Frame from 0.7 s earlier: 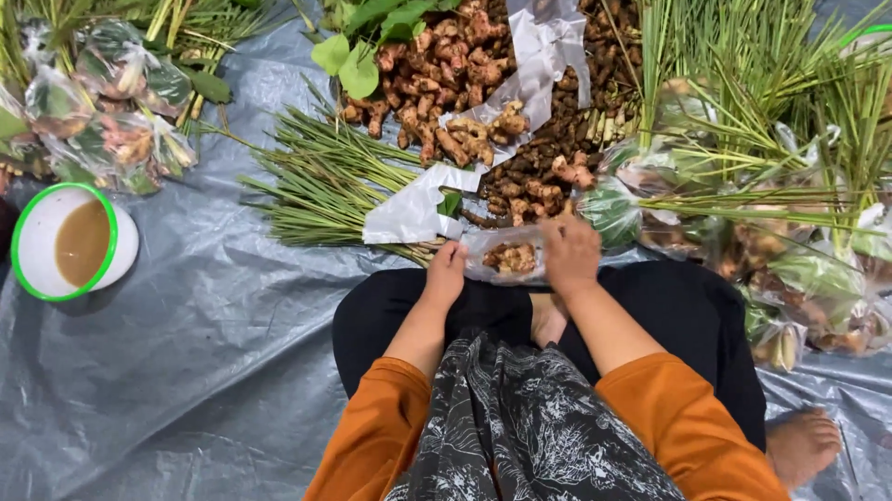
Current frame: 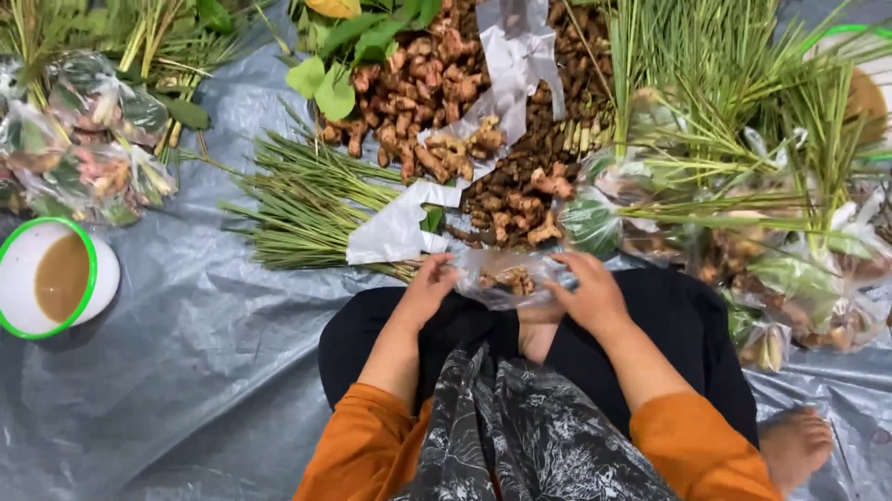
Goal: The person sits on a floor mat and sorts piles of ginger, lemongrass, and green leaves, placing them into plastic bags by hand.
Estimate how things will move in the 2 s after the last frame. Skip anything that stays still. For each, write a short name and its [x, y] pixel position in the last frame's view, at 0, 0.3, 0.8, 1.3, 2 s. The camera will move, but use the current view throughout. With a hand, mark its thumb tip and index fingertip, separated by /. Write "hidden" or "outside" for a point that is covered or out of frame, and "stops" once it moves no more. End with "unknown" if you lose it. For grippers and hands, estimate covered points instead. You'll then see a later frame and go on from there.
flat white plastic bag: [396, 228] [408, 213] [413, 221] [337, 208] [330, 209]
small sprig of green leaves: [432, 220] [432, 220] [432, 220] [432, 220] [382, 213]
left hand: [453, 268]/[451, 258] [408, 249]/[378, 214] [387, 230]/[380, 222] [383, 217]/[351, 210] [382, 227]/[377, 225]
right hand: [553, 278]/[556, 258] [610, 270]/[611, 275] [615, 264]/[616, 268] [617, 261]/[616, 265] [609, 256]/[608, 259]

